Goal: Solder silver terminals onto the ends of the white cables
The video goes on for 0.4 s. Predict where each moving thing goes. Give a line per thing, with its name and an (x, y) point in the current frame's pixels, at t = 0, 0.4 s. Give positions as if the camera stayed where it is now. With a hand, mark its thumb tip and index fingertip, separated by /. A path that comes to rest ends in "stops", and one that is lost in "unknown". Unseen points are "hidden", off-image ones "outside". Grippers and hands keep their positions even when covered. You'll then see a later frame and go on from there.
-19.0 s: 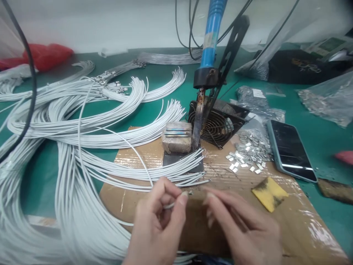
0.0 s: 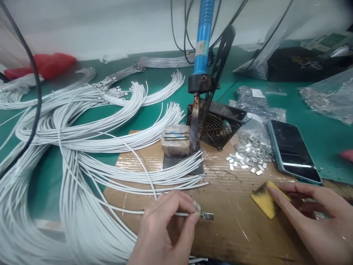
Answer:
white cable: (95, 196) (85, 206)
left hand: (190, 212)/(196, 223) (186, 245)/(196, 239)

